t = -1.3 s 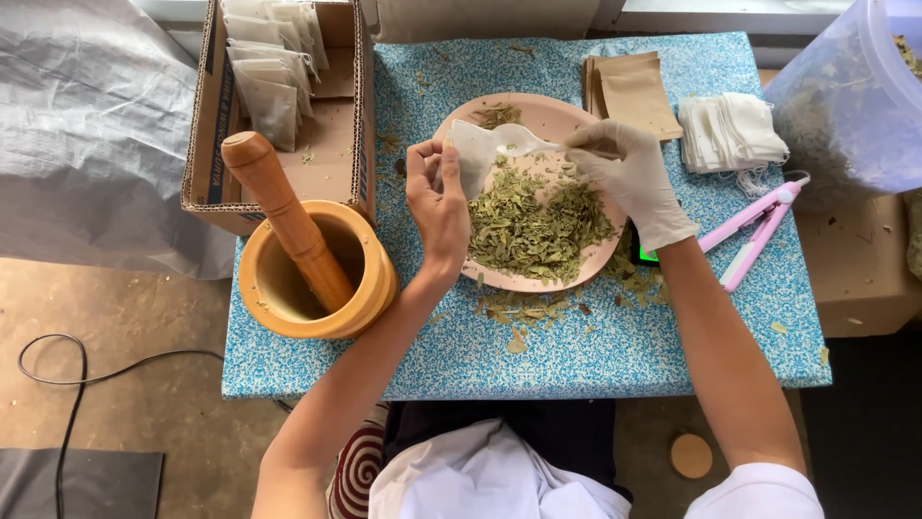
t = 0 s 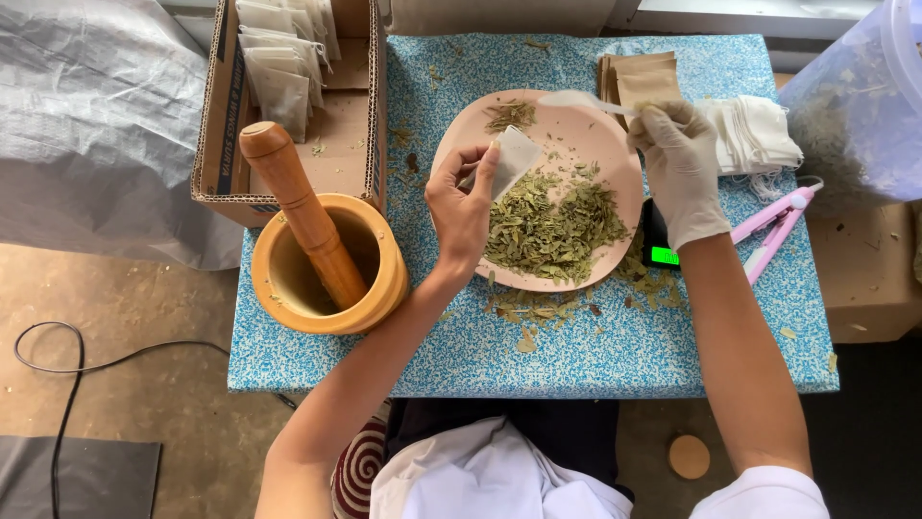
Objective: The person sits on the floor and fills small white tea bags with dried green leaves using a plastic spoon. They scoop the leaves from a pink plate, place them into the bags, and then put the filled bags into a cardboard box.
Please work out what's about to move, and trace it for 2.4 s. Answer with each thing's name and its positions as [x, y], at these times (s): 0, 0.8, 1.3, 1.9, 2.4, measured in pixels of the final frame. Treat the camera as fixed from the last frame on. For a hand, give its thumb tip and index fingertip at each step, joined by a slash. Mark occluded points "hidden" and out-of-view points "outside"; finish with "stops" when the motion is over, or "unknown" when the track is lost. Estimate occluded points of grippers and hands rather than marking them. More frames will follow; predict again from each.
small white tea bag: [507, 160] [515, 165] [515, 170] [521, 174] [528, 177]
white plastic spoon: [594, 104] [582, 136] [581, 139] [577, 156] [582, 154]
left hand: [495, 151]/[497, 153] [506, 153]/[505, 153] [506, 154]/[505, 155] [510, 157]/[506, 158] [528, 170]/[523, 161]
right hand: [644, 109]/[647, 108] [633, 121]/[617, 125] [630, 124]/[618, 128] [612, 137]/[611, 135] [607, 145]/[601, 139]

